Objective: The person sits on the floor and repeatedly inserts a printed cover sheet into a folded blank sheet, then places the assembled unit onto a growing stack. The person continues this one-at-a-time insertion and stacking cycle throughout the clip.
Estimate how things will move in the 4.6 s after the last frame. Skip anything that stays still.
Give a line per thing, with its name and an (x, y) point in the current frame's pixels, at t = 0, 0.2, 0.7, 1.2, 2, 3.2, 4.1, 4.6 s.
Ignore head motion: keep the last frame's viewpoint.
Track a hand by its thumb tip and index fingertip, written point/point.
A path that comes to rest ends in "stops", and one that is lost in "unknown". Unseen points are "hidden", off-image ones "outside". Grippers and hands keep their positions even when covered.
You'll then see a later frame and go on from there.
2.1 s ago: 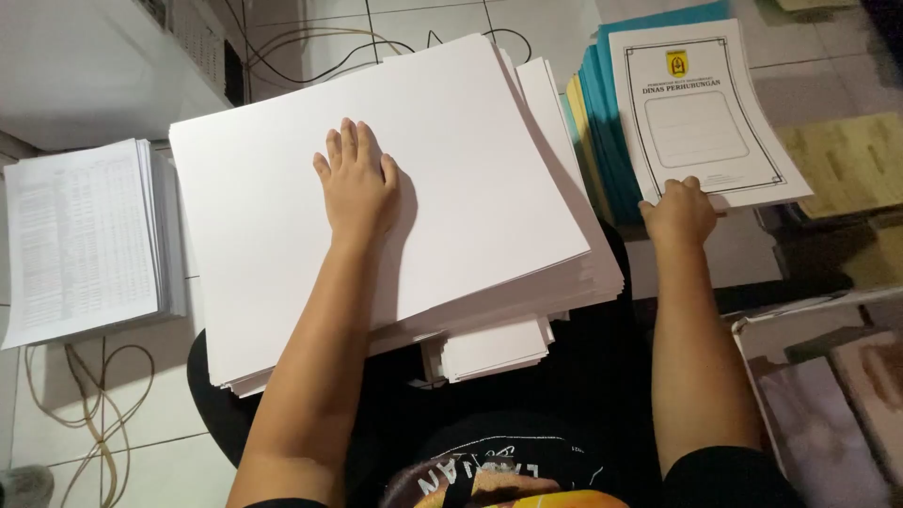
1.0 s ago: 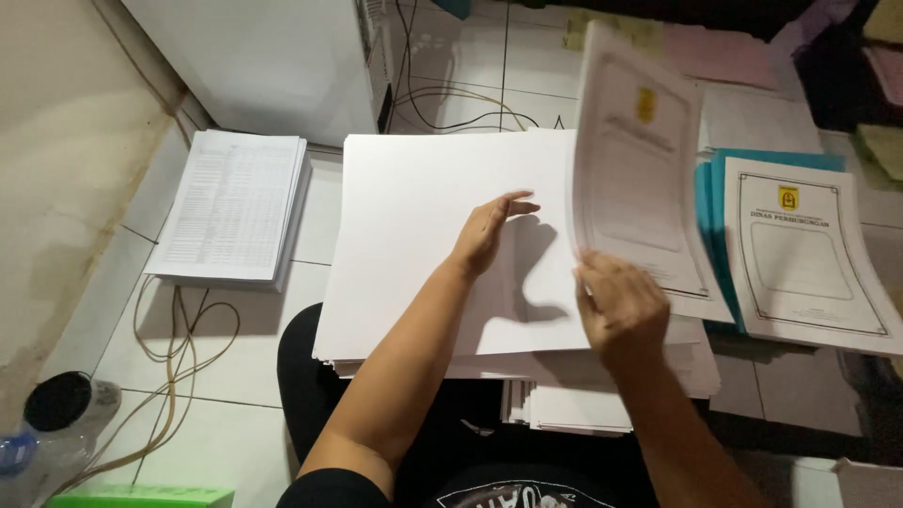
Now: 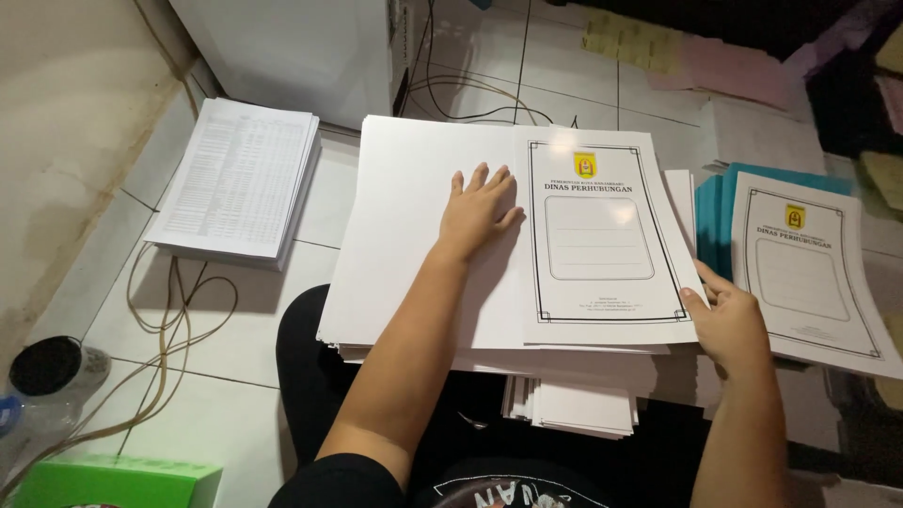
white printed cover folder with yellow crest: (600, 233) (600, 236) (597, 240) (614, 237) (516, 228) (514, 253) (515, 229) (504, 240)
left hand: (519, 215)/(511, 184) (530, 236)/(517, 186) (529, 257)/(522, 190) (539, 248)/(523, 191) (297, 157)/(336, 136) (496, 211)/(489, 175) (537, 193)/(533, 163) (537, 178)/(525, 143)
right hand: (688, 298)/(698, 267) (689, 302)/(696, 274) (690, 301)/(703, 277) (730, 263)/(677, 241) (521, 287)/(515, 259) (507, 173)/(510, 140) (583, 254)/(597, 224) (581, 259)/(597, 223)

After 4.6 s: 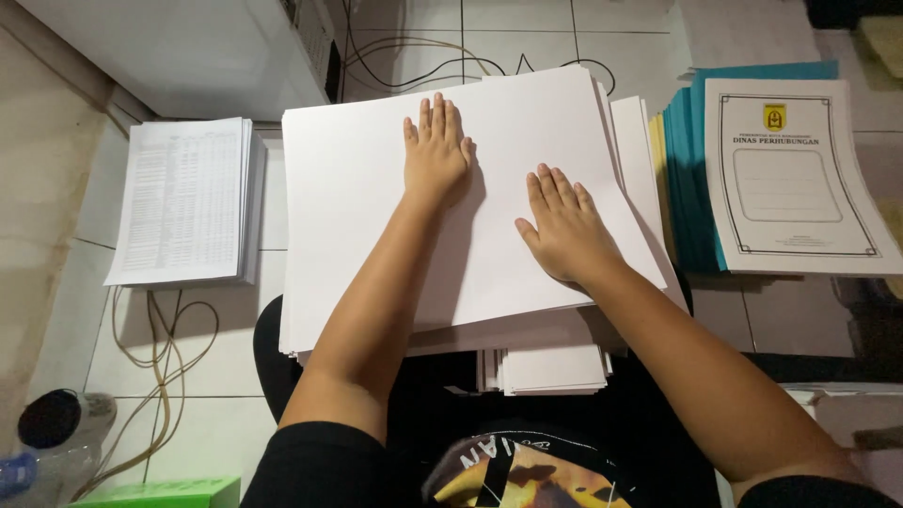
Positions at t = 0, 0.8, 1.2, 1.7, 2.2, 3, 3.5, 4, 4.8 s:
white printed cover folder with yellow crest: (786, 176) (789, 166) (784, 170) (797, 163) (615, 104) (574, 167) (548, 177) (547, 178) (554, 172)
left hand: (465, 139)/(446, 102) (493, 221)/(476, 180) (492, 220)/(476, 179) (486, 222)/(469, 178) (477, 206)/(494, 201) (446, 213)/(438, 173) (488, 234)/(457, 178) (489, 244)/(455, 184) (463, 218)/(462, 191)
right hand: (522, 221)/(536, 176) (733, 209)/(739, 198) (717, 248)/(739, 242) (777, 216)/(781, 215) (557, 226)/(557, 228) (657, 220)/(672, 178) (638, 222)/(652, 189) (630, 226)/(648, 195) (688, 159)/(639, 165)

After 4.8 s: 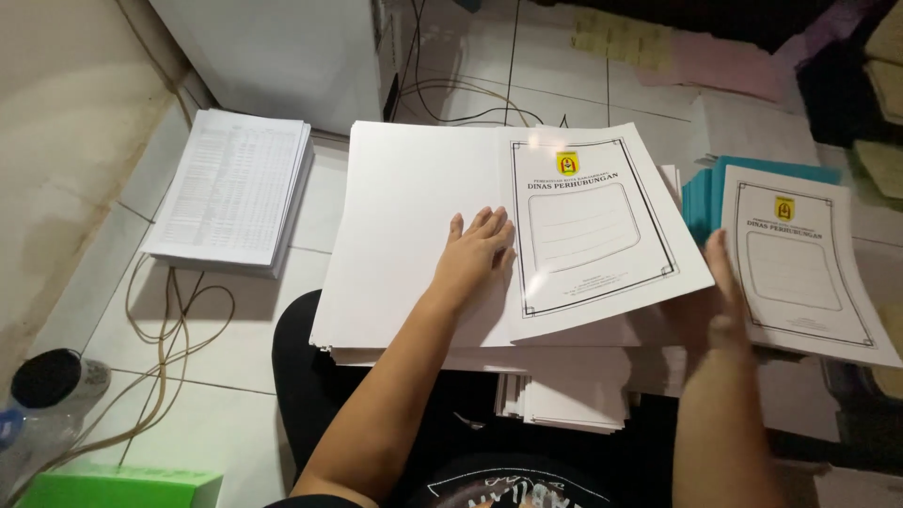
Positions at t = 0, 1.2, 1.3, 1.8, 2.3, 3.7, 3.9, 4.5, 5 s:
white printed cover folder with yellow crest: (593, 229) (508, 237) (505, 238) (500, 246) (503, 253) (494, 243) (493, 246) (506, 247) (497, 245)
white printed cover folder with yellow crest: (794, 264) (794, 264) (794, 264) (794, 264) (794, 264) (794, 264) (794, 264) (794, 264) (806, 279)
left hand: (509, 252)/(511, 229) (458, 212)/(452, 196) (481, 199)/(475, 179) (480, 213)/(477, 182) (472, 216)/(473, 188) (501, 226)/(504, 200) (502, 228)/(505, 202) (506, 226)/(511, 201) (505, 226)/(513, 202)
right hand: (730, 238)/(679, 236) (518, 302)/(504, 265) (517, 304)/(506, 267) (510, 248)/(503, 209) (485, 172)/(498, 145) (657, 322)/(678, 309) (653, 326)/(657, 322) (670, 324)/(688, 314) (732, 334)/(754, 334)

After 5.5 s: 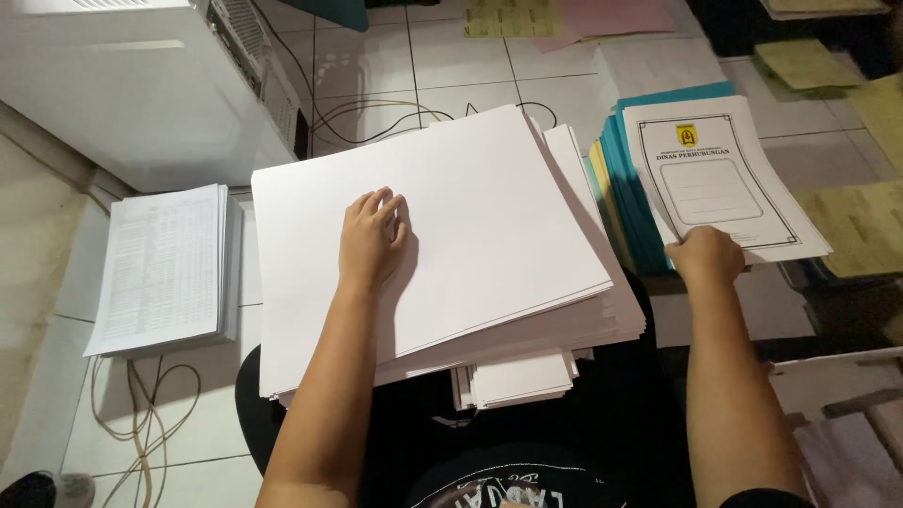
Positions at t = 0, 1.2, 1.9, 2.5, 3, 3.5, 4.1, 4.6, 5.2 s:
white printed cover folder with yellow crest: (713, 179) (593, 144) (506, 207) (486, 204) (494, 207) stops
left hand: (399, 226)/(401, 201) (390, 218)/(393, 204) (417, 228)/(415, 202) (419, 225)/(415, 201) (421, 224)/(413, 197) (417, 221)/(411, 193) (426, 231)/(408, 198) stops
right hand: (679, 249)/(687, 248) (638, 190)/(639, 165) (559, 237)/(583, 208) (570, 238)/(585, 212) (578, 236)/(586, 205) (582, 242)/(589, 212) (593, 245)/(601, 214) (586, 248)/(591, 222) (583, 245)/(589, 221)

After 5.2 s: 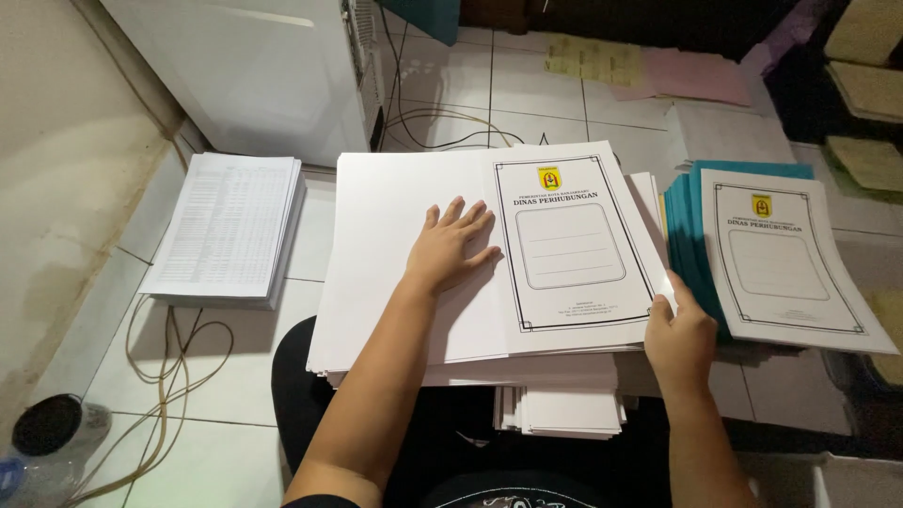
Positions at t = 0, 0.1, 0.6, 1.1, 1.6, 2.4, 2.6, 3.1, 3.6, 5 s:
white printed cover folder with yellow crest: (570, 244) (571, 245) (572, 244) (569, 241) (566, 243) (582, 231) (562, 221) (511, 227) (491, 248) (494, 258)
left hand: (499, 250)/(492, 215) (500, 249)/(491, 214) (498, 246)/(492, 213) (497, 246)/(493, 212) (502, 257)/(491, 214) (498, 244)/(500, 218) (501, 239)/(503, 215) (416, 215)/(423, 204) (409, 233)/(380, 209) (471, 226)/(469, 196)
right hand: (661, 298)/(669, 275) (662, 296)/(670, 275) (657, 297)/(665, 277) (658, 293)/(667, 269) (658, 297)/(668, 267) (689, 249)/(666, 240) (611, 257)/(610, 239) (494, 290)/(498, 257) (498, 297)/(487, 263) (535, 266)/(552, 233)

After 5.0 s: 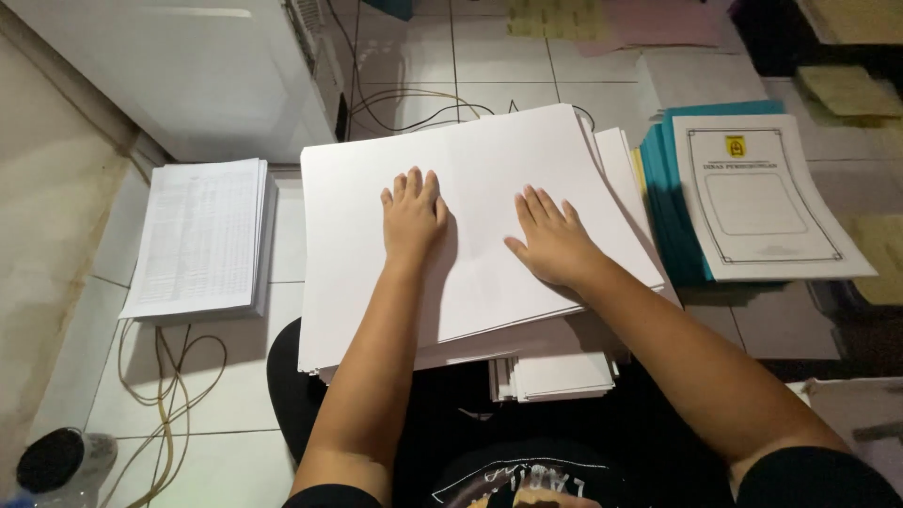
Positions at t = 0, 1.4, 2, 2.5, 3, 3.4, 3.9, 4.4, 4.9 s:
white printed cover folder with yellow crest: (466, 233) (455, 242) (467, 228) (458, 244) (452, 244) (444, 243) stops
white printed cover folder with yellow crest: (758, 198) (758, 198) (758, 198) (758, 198) (758, 198) (758, 198) (750, 195) (763, 197) (559, 203)
left hand: (439, 204)/(433, 175) (478, 151)/(455, 130) (498, 264)/(491, 234) (468, 156)/(450, 137) (481, 178)/(467, 152) (530, 237)/(502, 204) (529, 239)/(500, 204) (520, 242)/(499, 202) (484, 214)/(472, 189)
right hand: (507, 235)/(520, 200) (557, 269)/(571, 235) (557, 268)/(574, 236) (550, 271)/(569, 236) (552, 272)/(570, 235) (575, 273)/(573, 253) (696, 265)/(715, 256) (762, 240)/(759, 240) (516, 299)/(517, 282)

